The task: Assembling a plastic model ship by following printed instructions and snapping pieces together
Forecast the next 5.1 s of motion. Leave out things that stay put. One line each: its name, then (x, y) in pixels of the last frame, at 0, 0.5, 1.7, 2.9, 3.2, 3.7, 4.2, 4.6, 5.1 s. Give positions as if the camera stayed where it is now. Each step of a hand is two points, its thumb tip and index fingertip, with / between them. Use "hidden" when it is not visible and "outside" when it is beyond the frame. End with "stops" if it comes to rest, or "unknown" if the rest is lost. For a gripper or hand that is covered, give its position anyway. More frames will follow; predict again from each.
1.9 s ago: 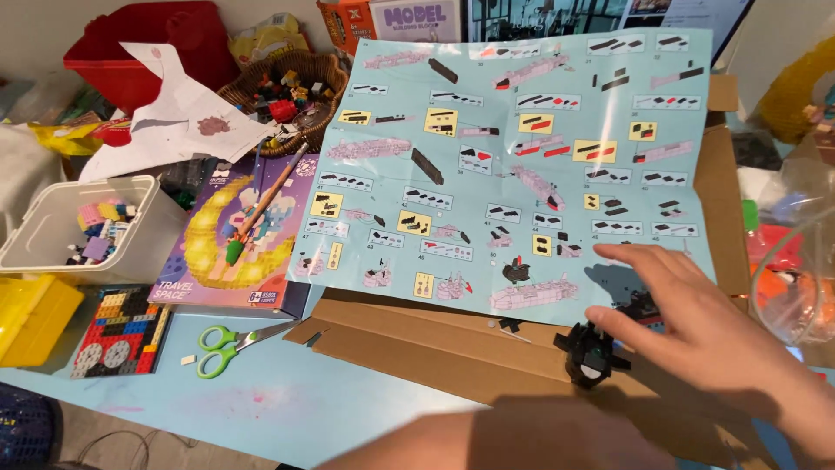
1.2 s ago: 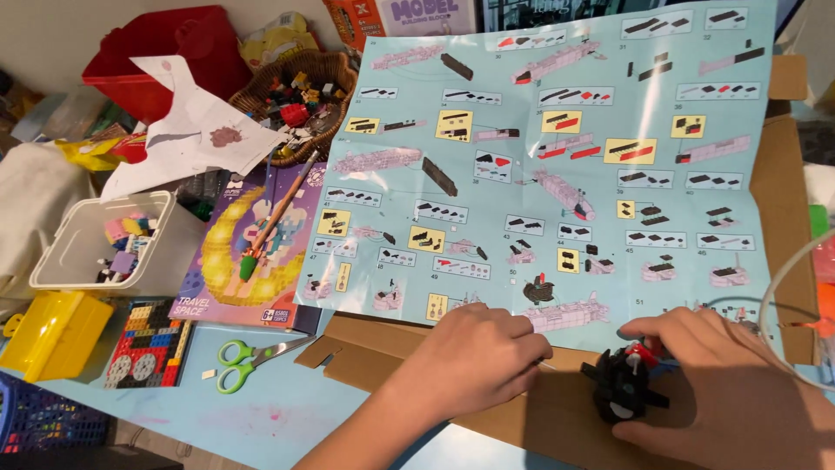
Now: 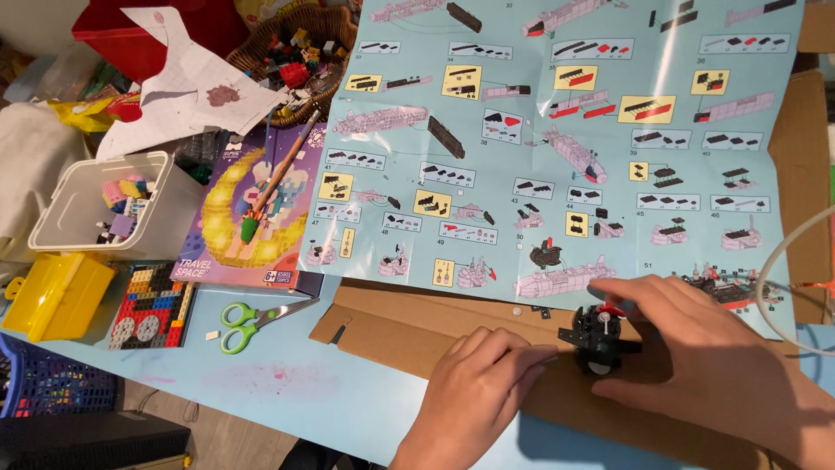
black brick ship superstructure: (599, 338) (599, 338) (599, 338) (591, 374) (594, 387) (586, 402) stops
thin grey plastic rod: hidden (552, 364) (663, 351) (642, 375) (639, 360) (628, 349) stops
small red flag piece: (612, 309) (612, 309) (612, 309) (618, 356) (622, 353) (625, 360) stops
left hand: (537, 365)/(552, 346) (531, 371)/(544, 357) (614, 397)/(556, 300) (588, 412)/(587, 356) (588, 427)/(595, 357) (585, 437)/(614, 359) stops
right hand: (604, 386)/(591, 290) (573, 376)/(558, 351) (681, 365)/(678, 352) (651, 392)/(664, 401) (648, 380)/(663, 378) (641, 369)/(656, 364) (642, 369)/(662, 366) stops

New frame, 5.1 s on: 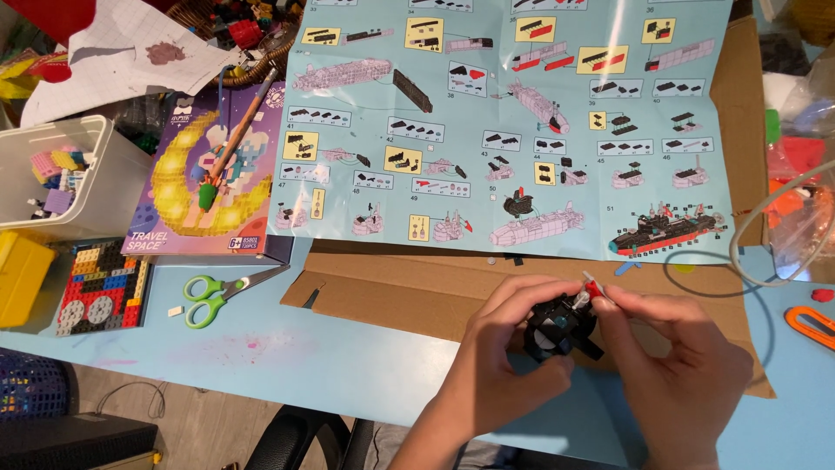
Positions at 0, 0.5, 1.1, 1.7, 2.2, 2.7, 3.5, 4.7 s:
black brick ship superstructure: (558, 328) (544, 303) (552, 325) (547, 336) (547, 335) (558, 306) (591, 279) (591, 279)
thin grey plastic rod: (594, 283) (593, 296) (576, 281) (569, 304) (569, 304) hidden hidden (674, 265)
small red flag piece: (592, 290) (563, 267) (579, 288) (578, 307) (576, 307) (618, 266) (594, 271) (545, 265)
left hand: (559, 362)/(581, 290) (553, 331)/(552, 265) (550, 353)/(569, 283) (516, 353)/(557, 306) (514, 351)/(559, 305) (551, 337)/(565, 273) (595, 287)/(591, 249) (539, 274)/(535, 240)
right hand: (606, 301)/(624, 297) (624, 292)/(625, 294) (592, 298)/(579, 298) (596, 301)/(577, 320) (588, 297)/(569, 322) (630, 266)/(613, 279) (615, 270)/(599, 271) (675, 265)/(689, 265)

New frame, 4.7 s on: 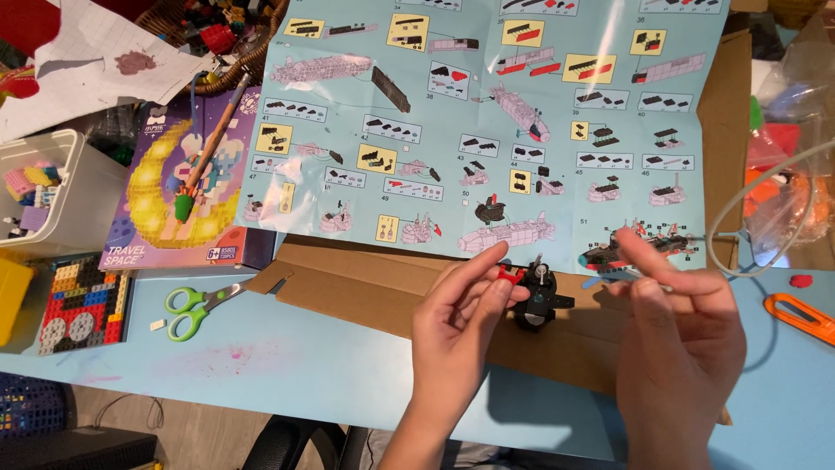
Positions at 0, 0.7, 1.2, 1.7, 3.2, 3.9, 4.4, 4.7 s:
thin grey plastic rod: (642, 283) (617, 266) (540, 295) (533, 297) (517, 300) (528, 309) stops
small red flag piece: (511, 275) (512, 281) (534, 302) (525, 302) (521, 307) (523, 313) (520, 321) (526, 319)
left hand: (504, 284)/(504, 248) (503, 291)/(507, 262) (520, 304)/(526, 286) (515, 301)/(524, 287) (517, 309)/(504, 289) (516, 316)/(525, 291) (508, 318)/(528, 317) (510, 317)/(529, 313)
right hand: (643, 284)/(656, 285) (616, 283)/(618, 268) (555, 306)/(556, 297) (546, 310)/(548, 300) (535, 319)/(526, 308) (544, 321)/(545, 318) (548, 328)/(534, 324) (550, 315)/(549, 370)

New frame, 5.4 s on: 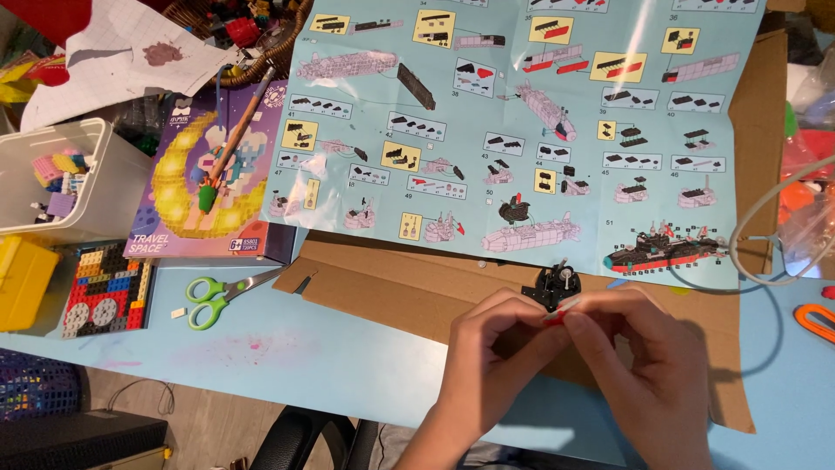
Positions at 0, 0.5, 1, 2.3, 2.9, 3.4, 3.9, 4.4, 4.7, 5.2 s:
black brick ship superstructure: (557, 287) (557, 287) (568, 295) (567, 271) (565, 296) stops
thin grey plastic rod: (566, 304) (617, 244) (590, 259) (609, 274) (603, 266) (574, 258) (575, 255) (576, 252) (570, 255) (571, 262)
small red flag piece: (555, 320) (611, 262) (584, 274) (609, 284) (602, 272) (577, 259) stops
left hand: (565, 329)/(556, 336) (575, 333)/(533, 254) (578, 325)/(553, 265) (604, 298)/(607, 284) (590, 295)/(583, 263) (576, 321)/(554, 260) (576, 320)/(552, 263) (586, 321)/(552, 259) (583, 322)/(552, 261) (579, 323)/(561, 261)
right hand: (574, 320)/(570, 314) (622, 267)/(619, 236) (599, 275)/(590, 249) (622, 290)/(616, 257) (618, 276)/(613, 242) (586, 263)/(576, 247) (590, 265)/(570, 248) (585, 266)/(573, 223) (578, 270)/(568, 237) (579, 264)/(566, 257)

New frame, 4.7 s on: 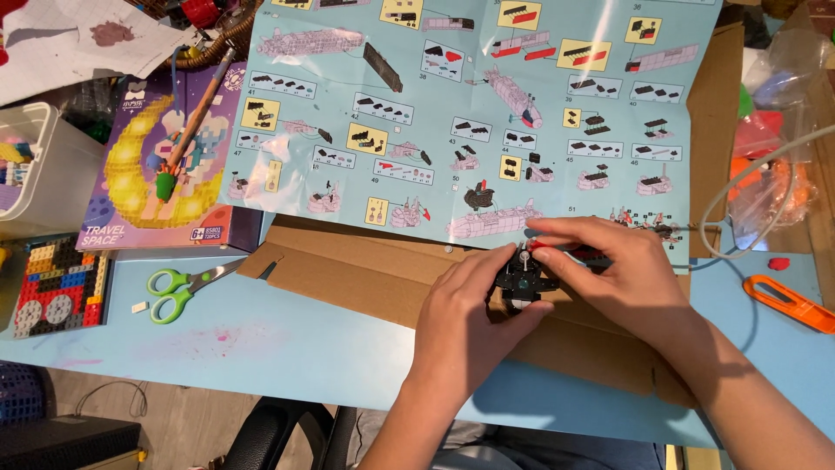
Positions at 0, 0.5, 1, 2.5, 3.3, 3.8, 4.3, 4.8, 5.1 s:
black brick ship superstructure: (523, 279) (525, 282) (527, 282) (519, 285) (513, 290) stops
thin grey plastic rod: (532, 239) (533, 246) hidden (544, 250) (533, 272) (533, 278) (528, 281) stops
small red flag piece: (535, 245) (535, 243) hidden (568, 249) (567, 263) (570, 271) (569, 283) stops
left hand: (543, 304)/(515, 245) (540, 305)/(523, 245) (542, 308)/(524, 248) (517, 314)/(527, 255) (533, 295)/(525, 271) (535, 294)/(526, 275) stops
right hand: (540, 253)/(531, 221) (541, 248)/(528, 241) (546, 250)/(537, 240) (540, 262)/(526, 252) (539, 264)/(538, 257) (542, 272)/(534, 267) (539, 279)/(535, 268) stops

